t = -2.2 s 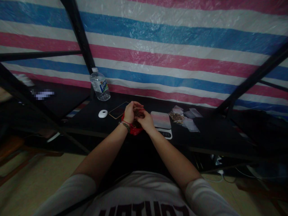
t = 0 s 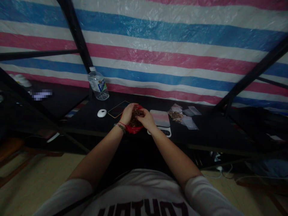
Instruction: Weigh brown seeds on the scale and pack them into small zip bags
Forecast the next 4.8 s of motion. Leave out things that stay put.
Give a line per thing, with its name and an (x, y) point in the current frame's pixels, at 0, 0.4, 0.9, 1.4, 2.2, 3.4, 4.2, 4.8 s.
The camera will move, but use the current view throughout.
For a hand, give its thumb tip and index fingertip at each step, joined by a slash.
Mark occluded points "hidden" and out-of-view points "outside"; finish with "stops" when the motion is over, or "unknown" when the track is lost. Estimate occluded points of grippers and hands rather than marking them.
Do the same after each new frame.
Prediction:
small clear measuring cup: (140, 113) (142, 113) (141, 112) (152, 112) (162, 116) stops
left hand: (134, 104)/(138, 105) (140, 110)/(140, 108) (138, 109)/(139, 107) (136, 113)/(138, 112) (134, 117)/(134, 117) (135, 117)/(136, 117) (140, 121)/(140, 118) (138, 117)/(141, 116)
right hand: (136, 116)/(138, 111) (138, 116)/(140, 110) (138, 115)/(139, 109) (151, 114)/(152, 109) (166, 119)/(169, 111) (171, 118)/(171, 122) stops

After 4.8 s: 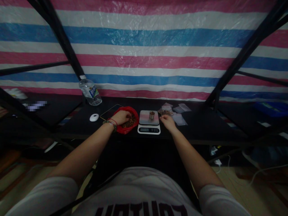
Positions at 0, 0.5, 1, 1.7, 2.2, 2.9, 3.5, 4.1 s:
left hand: (129, 119)/(132, 117) (140, 113)/(142, 112) (152, 113)/(154, 114) (152, 111)/(157, 112) (148, 109)/(152, 109) (150, 111)/(150, 112) (150, 112)/(151, 113) (142, 123)/(144, 122)
right hand: (160, 118)/(160, 120) (160, 118)/(160, 120) (160, 118)/(160, 120) (165, 118)/(163, 117) (162, 117)/(161, 116) (154, 110)/(153, 111) (161, 109)/(159, 110) (174, 117)/(179, 116)

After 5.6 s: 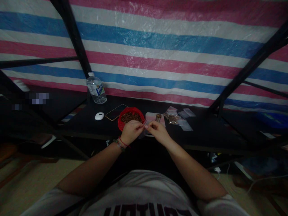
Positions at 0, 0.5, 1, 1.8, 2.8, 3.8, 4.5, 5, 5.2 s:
small clear zip bag: (144, 129) (145, 128) (146, 127) (146, 124) (146, 128) (146, 128) (145, 132) (141, 126) (139, 125)
left hand: (145, 126)/(143, 129) (145, 129)/(150, 126) (146, 128)/(147, 128) (145, 128)/(148, 125) (147, 127)/(147, 130) (143, 130)/(143, 134) (145, 141)/(148, 125) (144, 133)/(145, 119) (143, 131)/(142, 116)
right hand: (146, 126)/(149, 130) (145, 127)/(148, 128) (147, 125)/(147, 130) (146, 126)/(145, 123) (147, 128)/(143, 129) (151, 130)/(146, 130) (145, 137)/(143, 131) (158, 119)/(159, 113) (158, 120)/(162, 113)

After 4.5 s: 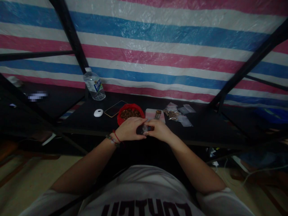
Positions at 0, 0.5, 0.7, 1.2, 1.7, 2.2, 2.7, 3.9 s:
small clear measuring cup: (158, 115) (158, 115) (158, 114) (154, 113) (148, 119) (149, 121) (148, 120) (156, 113)
small clear zip bag: (145, 128) (140, 122) (139, 121) (138, 120) (140, 121) (141, 123) (142, 125) (125, 115)
left hand: (145, 137)/(148, 121) (144, 129)/(144, 115) (143, 127)/(141, 112) (142, 125)/(141, 113) (144, 127)/(143, 115) (145, 128)/(145, 117) (147, 130)/(146, 118) (117, 105)/(129, 106)
right hand: (145, 133)/(143, 127) (158, 115)/(159, 109) (158, 116)/(162, 109) (152, 116)/(154, 111) (147, 124)/(148, 118) (147, 127)/(146, 119) (148, 125)/(145, 115) (156, 110)/(156, 102)

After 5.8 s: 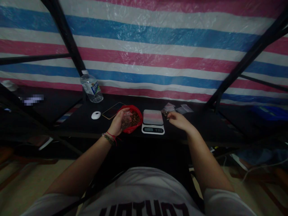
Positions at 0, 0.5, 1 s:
right hand: (171, 120)/(168, 120) (167, 118)/(167, 113) (167, 121)/(164, 118)

